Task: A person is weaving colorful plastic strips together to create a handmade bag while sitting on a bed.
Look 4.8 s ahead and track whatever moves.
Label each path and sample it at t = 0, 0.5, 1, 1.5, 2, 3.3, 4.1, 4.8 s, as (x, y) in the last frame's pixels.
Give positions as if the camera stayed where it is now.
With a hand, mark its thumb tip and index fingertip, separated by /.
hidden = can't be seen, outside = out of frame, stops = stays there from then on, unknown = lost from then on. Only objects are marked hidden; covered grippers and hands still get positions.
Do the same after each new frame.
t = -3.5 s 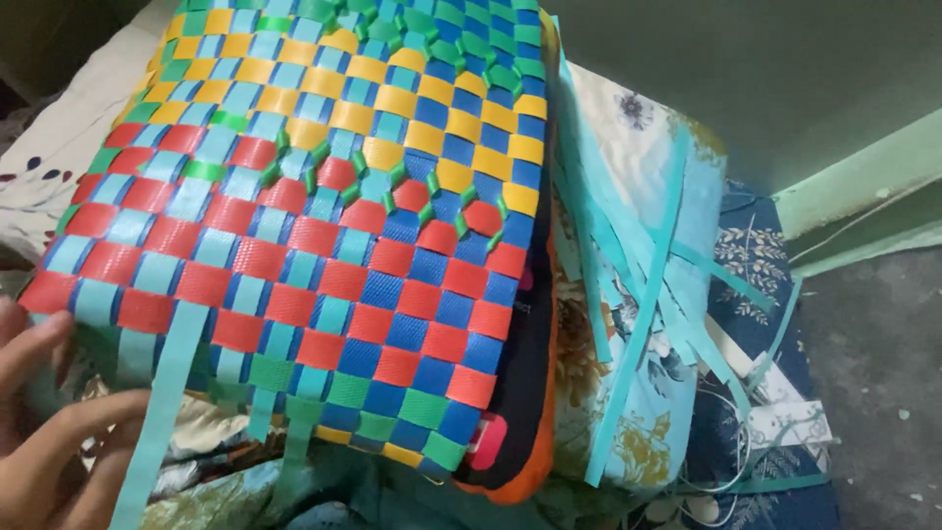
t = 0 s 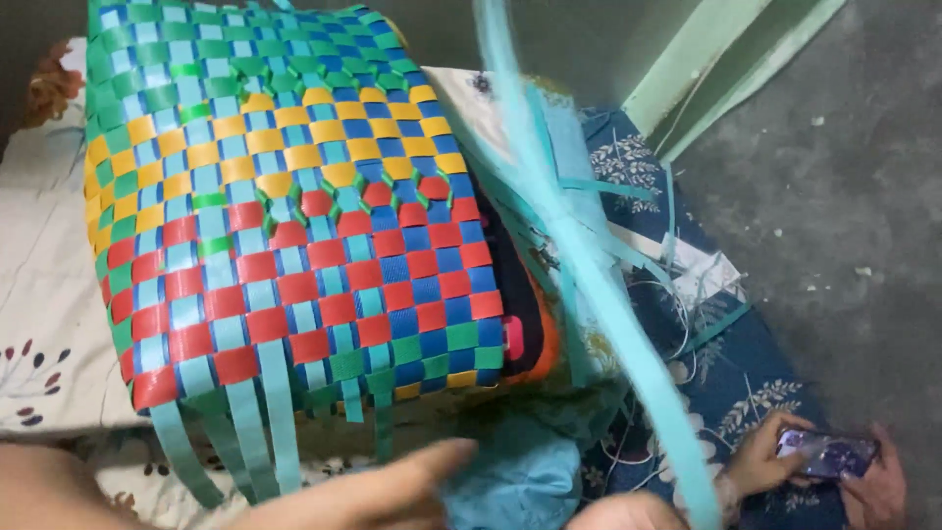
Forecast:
light blue plastic strip: (577, 250) (467, 264) (422, 160) (393, 111) (469, 109) (385, 198) (392, 114) (430, 141)
right hand: (873, 465)/(911, 410) (822, 460)/(821, 435) (732, 339)/(732, 336) (588, 297)/(576, 330) (693, 275)/(673, 307) (646, 314)/(630, 315) (739, 121)/(734, 130) (757, 106)/(734, 103)

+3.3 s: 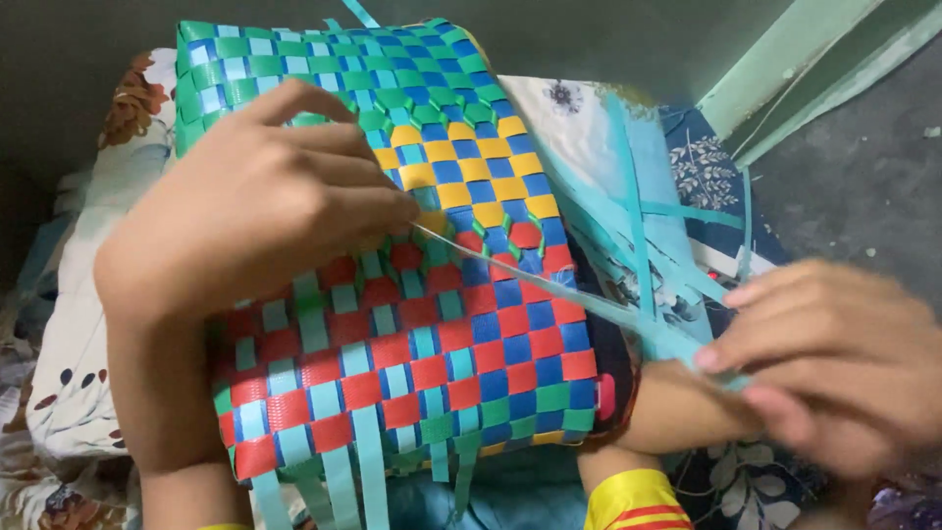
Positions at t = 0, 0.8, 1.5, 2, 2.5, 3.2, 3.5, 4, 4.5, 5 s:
light blue plastic strip: (456, 247) (464, 150) (490, 158) (456, 156) (424, 146) (405, 231) (399, 224) (431, 192) (446, 185) (420, 203)
left hand: (393, 228)/(420, 216) (241, 151)/(237, 123) (258, 94)/(194, 97) (330, 133)/(342, 90) (350, 116)/(319, 130) (394, 143)/(332, 189) (406, 176)/(333, 198) (404, 195)/(327, 206) (412, 193)/(333, 210) (409, 186)/(332, 207)
right hand: (754, 401)/(726, 390) (870, 158)/(862, 167) (891, 137)/(859, 130) (855, 146)/(830, 143) (836, 135)/(801, 135) (409, 244)/(405, 120) (416, 184)/(413, 181) (453, 145)/(450, 148) (486, 115)/(484, 127) (421, 147)/(427, 162)

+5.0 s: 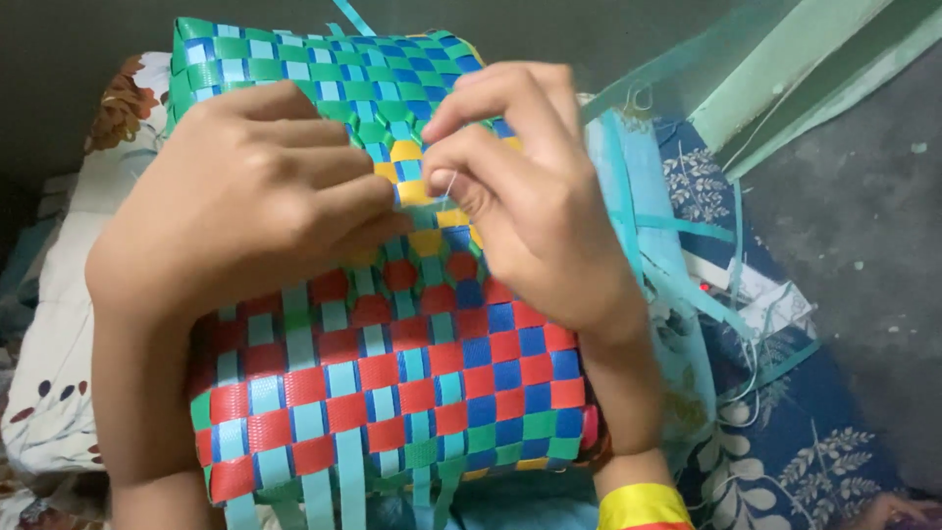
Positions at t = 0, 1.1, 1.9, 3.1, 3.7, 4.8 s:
light blue plastic strip: (424, 215) (446, 192) (421, 233) (425, 190) (377, 244) (437, 203)
left hand: (412, 195)/(332, 213) (428, 205)/(373, 226) (430, 199)/(408, 188) (403, 239)/(402, 214) (429, 303)/(426, 294) (322, 172)/(380, 160)
right hand: (430, 159)/(434, 174) (458, 147)/(464, 162) (444, 166)/(436, 191) (445, 137)/(454, 145) (459, 171)/(433, 176) unknown

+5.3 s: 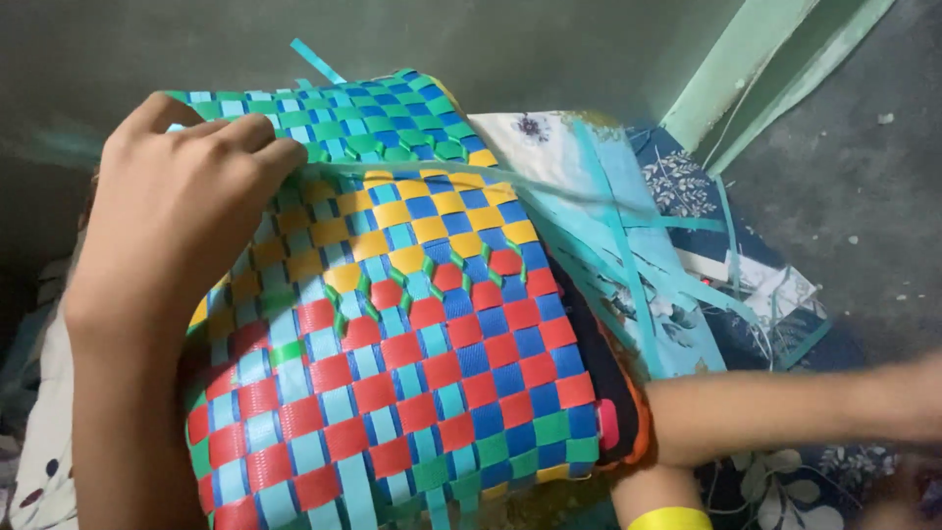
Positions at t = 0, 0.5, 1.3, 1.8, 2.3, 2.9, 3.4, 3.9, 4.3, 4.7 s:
light blue plastic strip: (353, 169) (360, 203) (405, 235) (405, 235) (409, 245) (389, 280) (389, 278) (386, 259) (408, 309) (421, 269)
left hand: (246, 162)/(262, 174) (268, 180)/(271, 192) (373, 230)/(360, 208) (383, 244)/(356, 214) (382, 263)/(362, 224) (385, 264)/(351, 251) (383, 268)/(354, 241) (370, 238)/(359, 222) (375, 255)/(354, 277) (375, 217)/(378, 242)

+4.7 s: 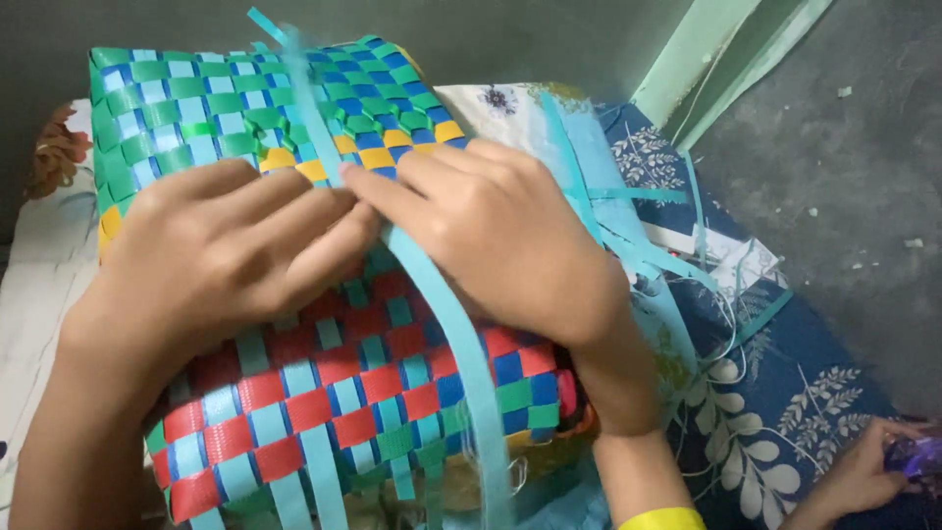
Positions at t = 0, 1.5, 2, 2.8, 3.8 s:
light blue plastic strip: (391, 236) hidden (587, 500) (570, 496) outside
left hand: (342, 182)/(346, 208) (367, 321)/(376, 259) (387, 342)/(411, 315) (348, 334)/(379, 323) (345, 309)/(406, 277)

